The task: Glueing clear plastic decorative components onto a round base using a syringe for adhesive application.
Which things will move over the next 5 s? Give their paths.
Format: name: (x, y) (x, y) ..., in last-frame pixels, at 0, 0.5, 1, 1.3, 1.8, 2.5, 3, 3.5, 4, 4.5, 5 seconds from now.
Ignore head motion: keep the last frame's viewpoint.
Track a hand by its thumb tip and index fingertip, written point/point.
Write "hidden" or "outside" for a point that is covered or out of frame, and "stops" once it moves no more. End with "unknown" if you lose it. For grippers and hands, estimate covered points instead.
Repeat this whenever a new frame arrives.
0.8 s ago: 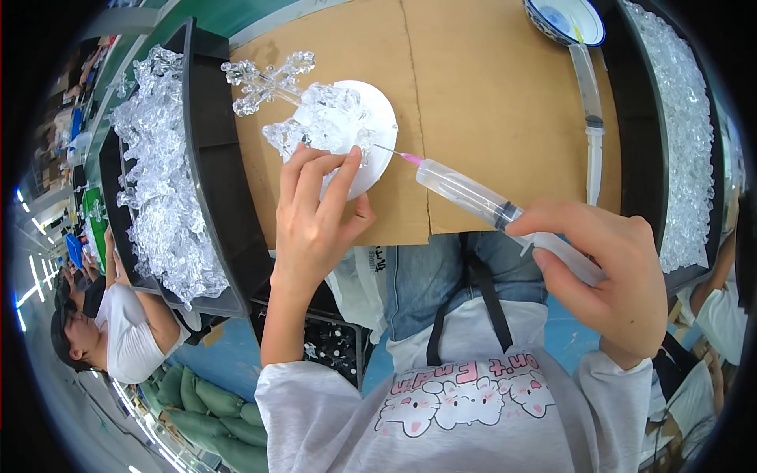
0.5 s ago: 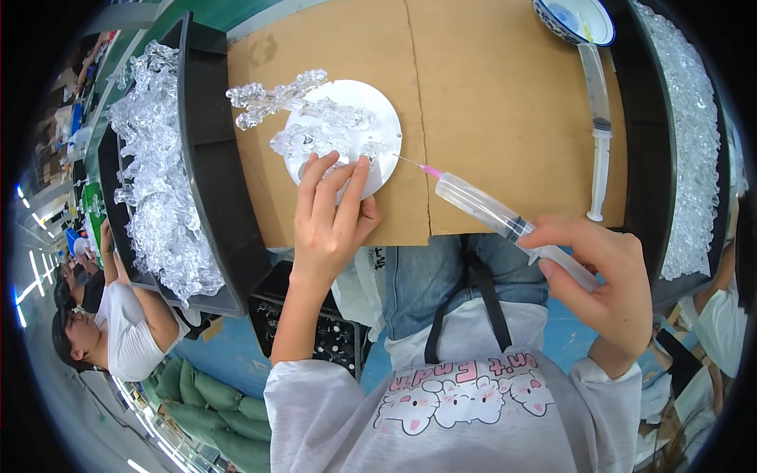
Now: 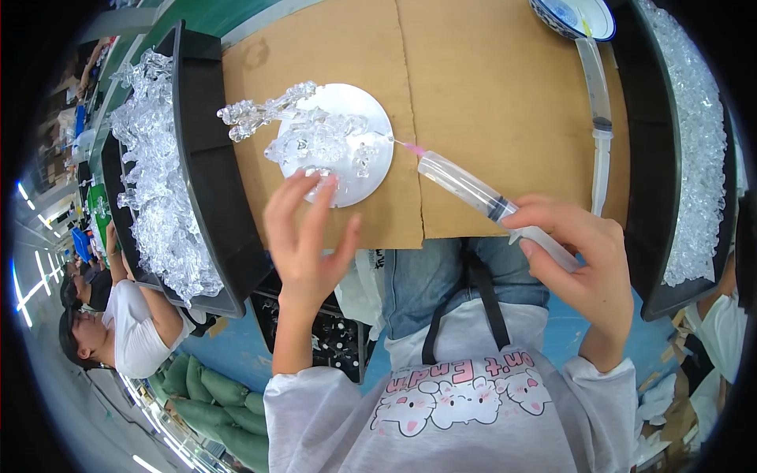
syringe with pink needle: (487, 201) (483, 196) (478, 192) (476, 195) (474, 197) (471, 190) (473, 185) (478, 181) (484, 175) (475, 182) (483, 184)
left hand: (347, 213)/(340, 175) (364, 212)/(362, 156) (354, 196)/(375, 134) (355, 194)/(366, 128) (353, 194)/(359, 125) (346, 191)/(355, 101) (342, 192)/(350, 101) (339, 193)/(349, 99) (338, 197)/(350, 115) unknown
right hand: (533, 244)/(519, 219) (528, 234)/(509, 213) (517, 230)/(503, 209) (512, 230)/(501, 210) (515, 233)/(497, 212) (522, 229)/(501, 207) (525, 224)/(506, 203) (528, 219)/(508, 196) (532, 213)/(512, 189) (526, 215)/(505, 194) (530, 224)/(518, 202)

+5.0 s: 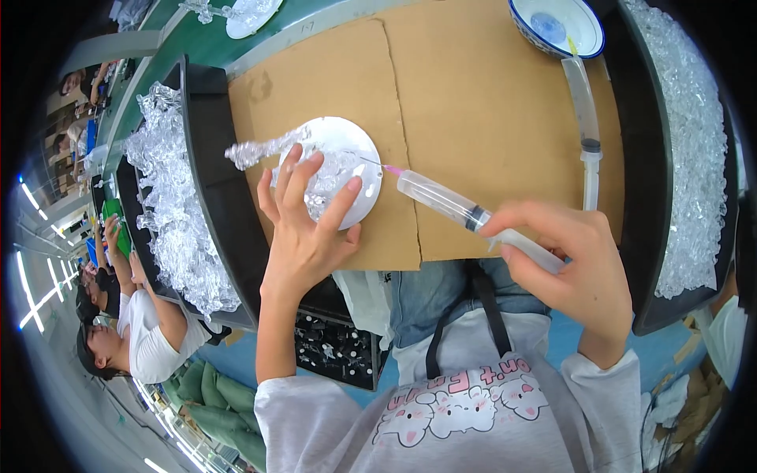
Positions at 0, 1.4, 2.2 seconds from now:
left hand: (348, 224)/(359, 176) (316, 182)/(324, 170) (314, 186)/(322, 174)

